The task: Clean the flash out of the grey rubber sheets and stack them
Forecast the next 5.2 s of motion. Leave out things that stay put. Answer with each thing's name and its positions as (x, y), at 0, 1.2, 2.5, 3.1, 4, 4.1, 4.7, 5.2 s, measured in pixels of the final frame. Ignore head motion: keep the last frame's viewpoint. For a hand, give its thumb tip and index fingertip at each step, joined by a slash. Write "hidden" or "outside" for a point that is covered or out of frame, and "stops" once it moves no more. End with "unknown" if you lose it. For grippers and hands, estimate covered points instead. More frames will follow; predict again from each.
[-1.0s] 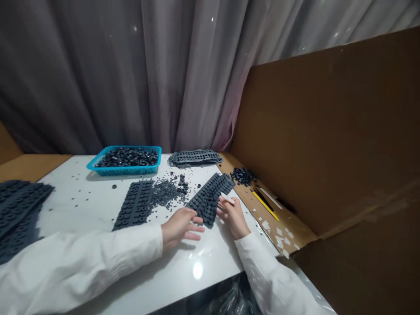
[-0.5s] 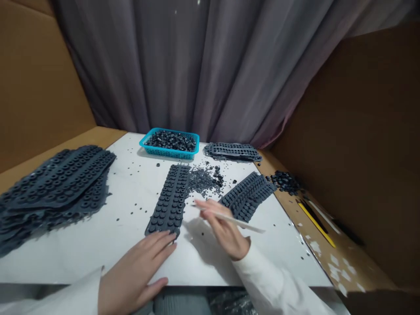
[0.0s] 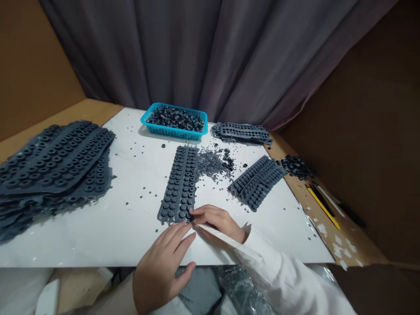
long flat white stick tool: (226, 239) (232, 233) (230, 222) (230, 221) (231, 204) (227, 203) (221, 175) (213, 184)
left hand: (187, 258)/(195, 236) (187, 259)/(196, 235) (180, 257)/(197, 233) (177, 256)/(197, 232) (176, 258)/(197, 233) (176, 258)/(198, 233) (171, 260)/(196, 240) (172, 259)/(197, 237)
right hand: (199, 228)/(196, 227) (198, 225)/(195, 225) (196, 217)/(196, 216) (205, 202)/(201, 204) (204, 190)/(201, 192) (201, 192)/(198, 194) (197, 168)/(197, 169) (196, 169)/(194, 170)

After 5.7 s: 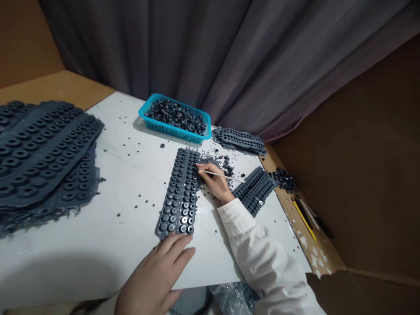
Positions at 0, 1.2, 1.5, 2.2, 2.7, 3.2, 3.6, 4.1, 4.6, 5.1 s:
grey rubber sheet with rows of rings: (181, 192) (181, 192) (181, 192) (178, 210) stops
long flat white stick tool: (224, 176) (219, 171) (239, 168) (235, 182) (217, 193) (214, 199) (220, 182) (214, 185) (216, 172) (214, 180)
left hand: (168, 280)/(195, 253) (169, 280)/(196, 253) (170, 263)/(185, 243) (151, 265)/(162, 270) (177, 300)/(188, 284) (173, 296)/(184, 282) (166, 287)/(184, 281) (165, 286)/(184, 281) (165, 286)/(184, 282) (170, 286)/(185, 280)
right hand: (201, 170)/(200, 171) (206, 158)/(203, 161) (219, 158)/(217, 159) (208, 179)/(206, 179) (196, 184)/(193, 184) (194, 185)/(191, 184) (203, 168)/(199, 167) (195, 173)/(192, 173) (200, 165)/(198, 164) (199, 166)/(197, 167)

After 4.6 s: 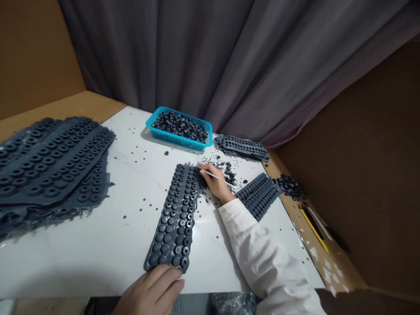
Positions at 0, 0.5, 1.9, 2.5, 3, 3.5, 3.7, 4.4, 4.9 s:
long flat white stick tool: (217, 178) (216, 185) outside outside outside outside outside (223, 290) (216, 306)
left hand: (166, 286)/(185, 285) (171, 286)/(186, 283) (174, 301)/(183, 292) stops
right hand: (202, 171)/(200, 170) (201, 171)/(199, 173) (185, 279)/(181, 275) (186, 278)/(181, 277) (185, 276)/(182, 270) (186, 265)/(180, 264) (188, 262)/(181, 259) (186, 259)/(184, 254) (196, 243)/(189, 239)

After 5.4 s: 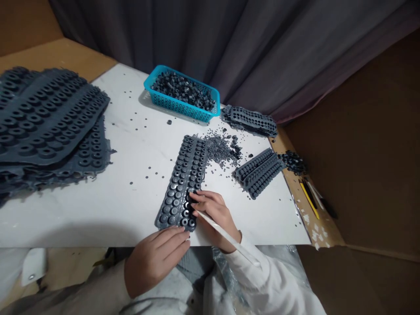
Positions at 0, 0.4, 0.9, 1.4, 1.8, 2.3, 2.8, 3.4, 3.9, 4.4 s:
long flat white stick tool: (228, 237) (230, 236) (228, 234) (228, 212) (237, 202) (226, 202) (233, 193) (227, 201) (235, 184) (226, 188)
right hand: (195, 211)/(192, 210) (201, 197)/(197, 195) (201, 195)/(197, 192) (198, 193)/(195, 193) (211, 177)/(207, 175) (199, 184)/(195, 184) (202, 183)/(198, 182) (202, 184)/(198, 183) (208, 171)/(205, 170) (199, 173)/(198, 173)

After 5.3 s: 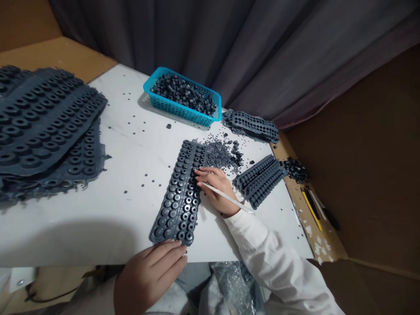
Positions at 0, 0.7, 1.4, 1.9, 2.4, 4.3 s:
long flat white stick tool: (226, 197) (233, 185) (227, 184) (224, 183) (231, 173) (232, 162)
left hand: (179, 268)/(189, 261) (180, 266)/(188, 261) (179, 266)/(189, 261) (179, 266)/(188, 261) (180, 265)/(189, 260) (183, 260)/(184, 263)
right hand: (199, 183)/(196, 182) (203, 176)/(201, 175) (209, 164)/(204, 161) (201, 171)/(198, 172) (211, 158)/(206, 157) (208, 155)/(205, 156)

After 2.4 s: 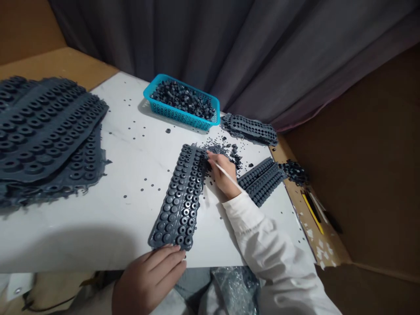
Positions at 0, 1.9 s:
long flat white stick tool: (229, 177) (231, 165)

